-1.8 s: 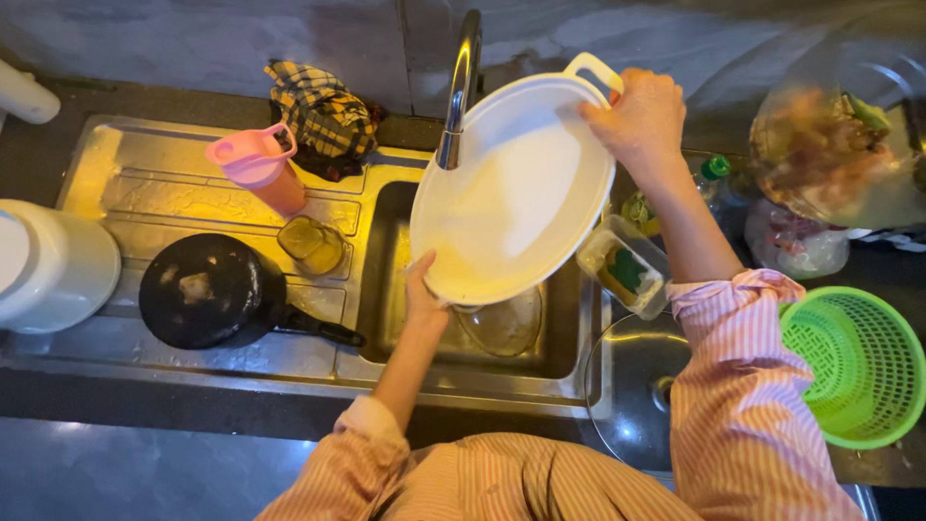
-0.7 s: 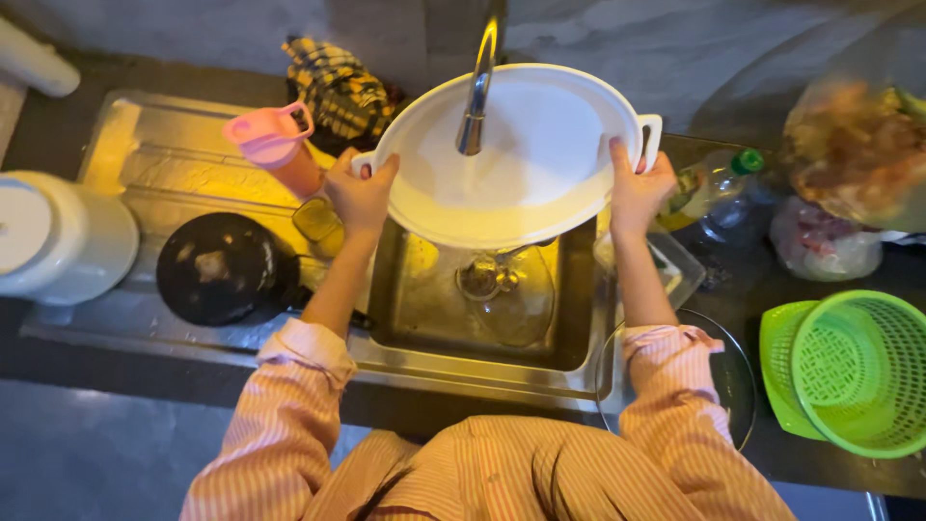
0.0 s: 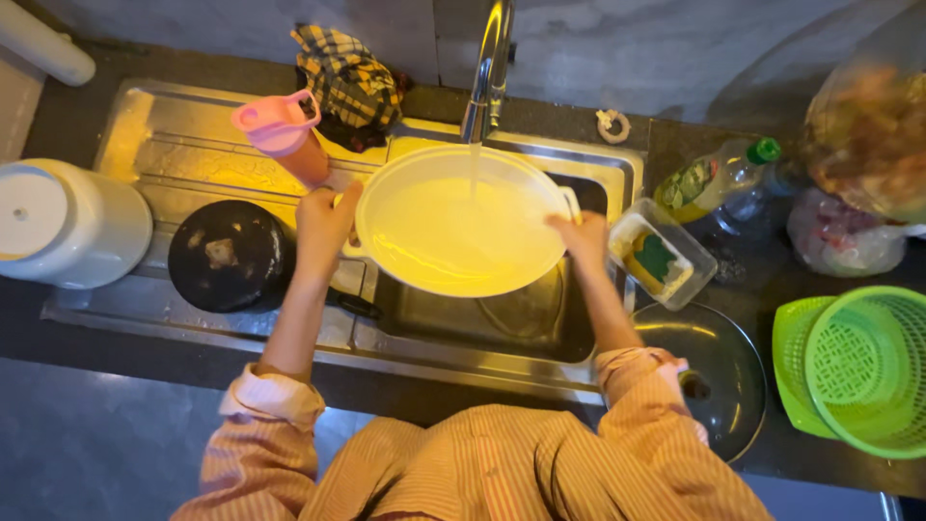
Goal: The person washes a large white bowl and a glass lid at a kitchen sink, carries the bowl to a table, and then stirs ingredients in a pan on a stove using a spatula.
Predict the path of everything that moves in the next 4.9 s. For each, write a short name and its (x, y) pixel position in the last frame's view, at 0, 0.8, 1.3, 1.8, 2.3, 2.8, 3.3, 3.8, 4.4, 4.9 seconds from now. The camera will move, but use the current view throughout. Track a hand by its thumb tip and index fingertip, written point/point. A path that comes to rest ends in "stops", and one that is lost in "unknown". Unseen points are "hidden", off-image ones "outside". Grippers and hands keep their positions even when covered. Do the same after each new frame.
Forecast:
large white oval bowl with handles: (463, 220) (573, 175) (524, 216) (428, 216) (375, 218) (389, 284) (450, 307) (466, 344) (455, 334) (423, 325)
left hand: (358, 184)/(359, 219) (484, 181)/(478, 206) (439, 253)/(432, 255) (365, 208)/(346, 222) (341, 190)/(322, 200) (360, 248)/(342, 249) (484, 395)/(472, 383) (483, 500)/(470, 497) (467, 465)/(457, 465) (410, 357)/(390, 364)
right hand: (551, 218)/(557, 224) (677, 128)/(696, 133) (616, 161)/(640, 162) (495, 217)/(493, 218) (481, 145)/(482, 140) (476, 231)/(459, 234) (440, 295)/(419, 295) (430, 326)/(416, 323) (449, 318)/(444, 312) (463, 219)/(473, 207)

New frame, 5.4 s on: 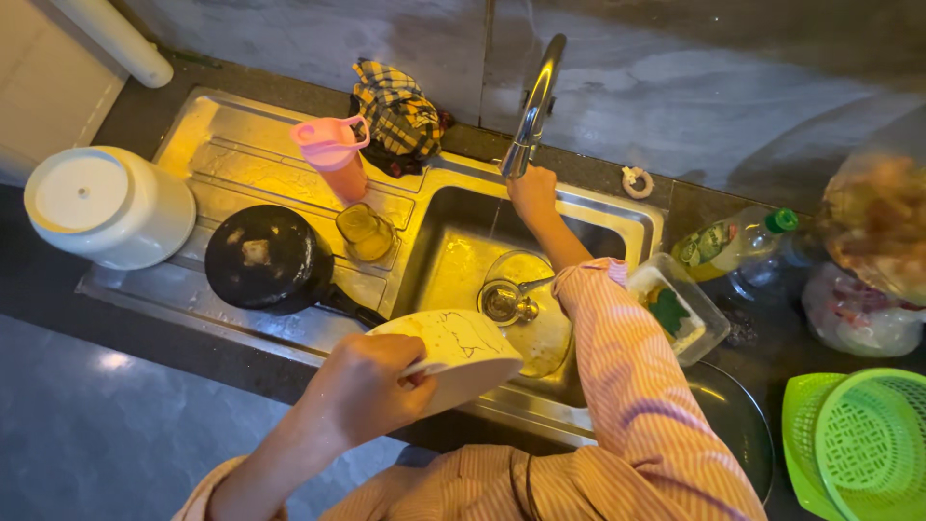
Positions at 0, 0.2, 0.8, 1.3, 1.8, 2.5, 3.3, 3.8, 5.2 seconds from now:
large white oval bowl with handles: (449, 357) (445, 342) (444, 367) (483, 340) (479, 385) (443, 424) outside outside outside
left hand: (426, 376)/(404, 377) (430, 367)/(406, 368) (434, 355)/(414, 353) (491, 379)/(480, 361) (530, 484)/(535, 464) (501, 489)/(493, 467) outside outside unknown
right hand: (504, 169)/(511, 171) (501, 165)/(508, 170) (491, 261)/(498, 257) (469, 342)/(479, 325) outside (293, 490)/(282, 426) (243, 478)/(273, 480) outside outside

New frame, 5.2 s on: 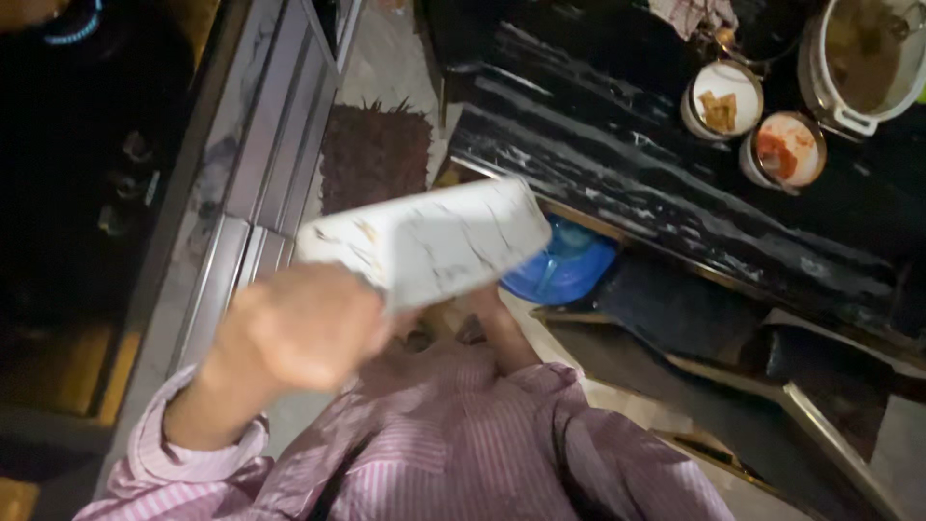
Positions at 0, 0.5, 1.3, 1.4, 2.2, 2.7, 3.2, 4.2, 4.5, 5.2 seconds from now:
large white oval bowl with handles: (428, 242) (470, 165) (448, 117) (456, 120) (535, 163) (618, 97) (706, 65) (680, 71) (699, 63) (732, 33)
left hand: (381, 291)/(347, 313) (423, 73)/(385, 76) outside outside (576, 4)/outside outside outside outside outside (596, 67)/(613, 78)
right hand: (480, 214)/(465, 215) (479, 129)/(456, 131) (534, 69)/(538, 105) (539, 79)/(539, 116) (611, 162)/(595, 186) (684, 82)/(664, 104) (784, 29)/(774, 56) (749, 48)/(767, 80) (753, 26)/(784, 53) (571, 143)/(580, 165)

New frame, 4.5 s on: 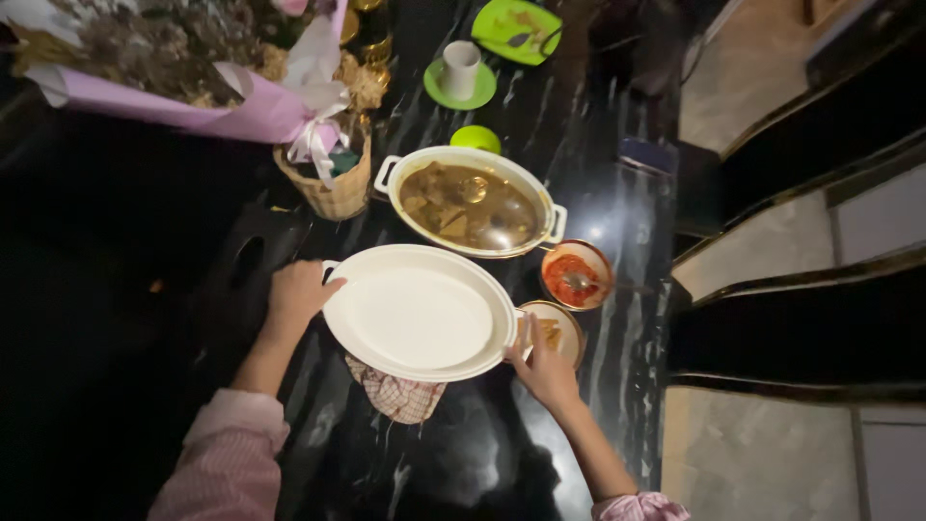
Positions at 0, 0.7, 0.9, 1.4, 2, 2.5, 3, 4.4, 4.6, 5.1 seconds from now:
large white oval bowl with handles: (420, 311) (389, 279) (389, 279) hidden hidden hidden hidden hidden hidden hidden
left hand: (346, 281)/(322, 274) outside outside outside outside outside outside outside outside outside
right hand: (513, 343)/(536, 310) outside outside outside outside outside outside outside outside outside

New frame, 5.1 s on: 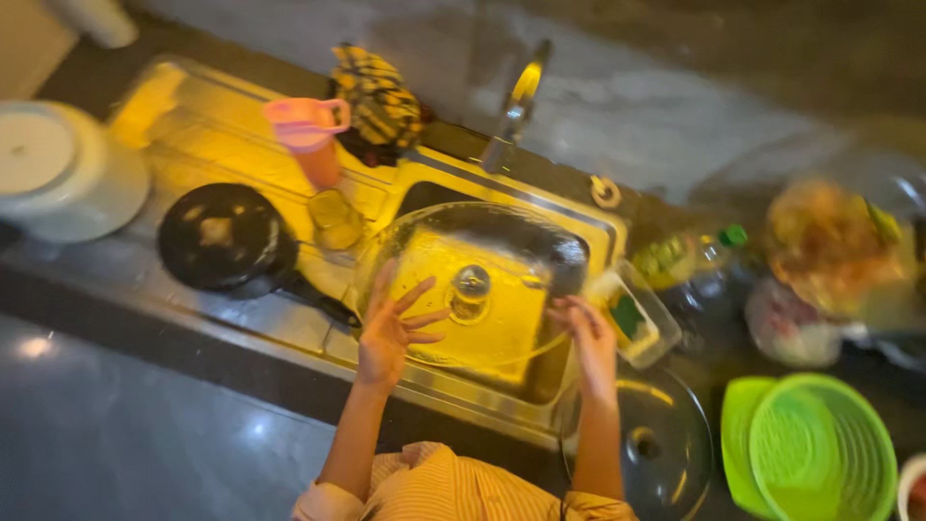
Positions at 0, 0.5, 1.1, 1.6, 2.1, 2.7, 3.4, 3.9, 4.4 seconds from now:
oval glass lid with gold knob: (470, 284) (475, 305) (473, 305) (480, 317) (485, 316) (498, 325) (467, 296) (490, 268) (485, 270)
green and yellow sponge: (627, 317) (626, 320) (641, 300) (465, 278) (450, 271) (444, 267) (460, 324) (551, 278) (559, 212)
left hand: (388, 299)/(392, 261) (426, 309)/(419, 283) (414, 316)/(413, 296) (417, 321)/(417, 303) (423, 319)/(428, 299) (441, 324)/(434, 297) (424, 292)/(415, 265) (431, 264)/(452, 268) (441, 274)/(462, 271)
right hand: (576, 313)/(569, 302) (650, 331)/(668, 322) (639, 305)/(649, 292) (454, 287)/(452, 260) (433, 287)/(426, 265) (427, 258)/(437, 265) (448, 342)/(443, 311) (553, 255)/(544, 245) (526, 226)/(531, 195)

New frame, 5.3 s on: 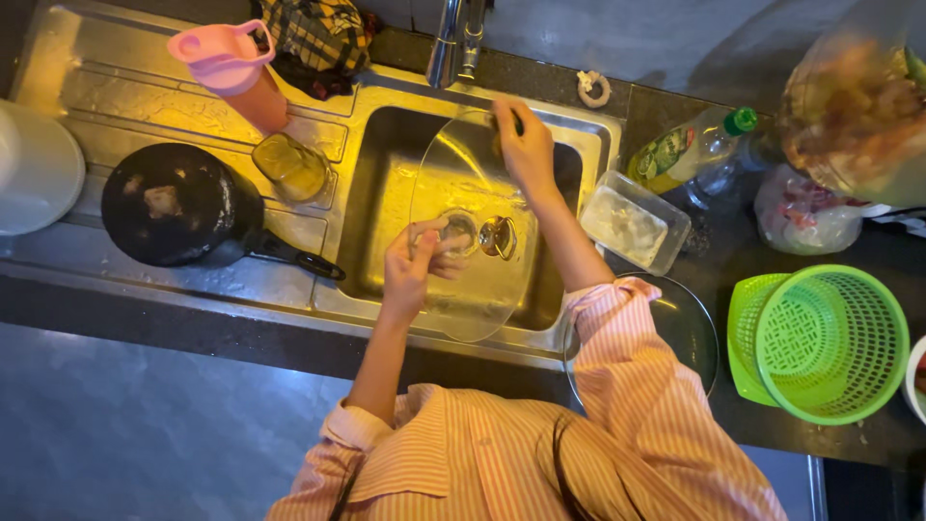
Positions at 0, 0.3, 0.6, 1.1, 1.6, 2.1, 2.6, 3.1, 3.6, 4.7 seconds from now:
oval glass lid with gold knob: (473, 227) (481, 232) (478, 208) (442, 224) (475, 247) (465, 251) (436, 235) (448, 173) (440, 189) (502, 205)
green and yellow sponge: (506, 124) (474, 138) (432, 172) (535, 192) (569, 169) (628, 211) (634, 224) stops
left hand: (429, 233)/(440, 225) (458, 249)/(464, 219) (439, 226)/(439, 199) (375, 231)/(363, 206) (379, 283)/(389, 241) (403, 300)/(399, 250) (395, 291)/(380, 242) (392, 243)/(382, 192) (385, 250)/(376, 198) (391, 196)/(403, 182)
right hand: (488, 104)/(489, 87) (466, 111)/(483, 129) (404, 152)/(429, 168) (514, 177)/(519, 157) (595, 124)/(567, 161) (615, 199)/(620, 194) (433, 88)/(445, 85) (399, 191)/(383, 153) (454, 171)/(454, 134) (637, 196)/(591, 189)

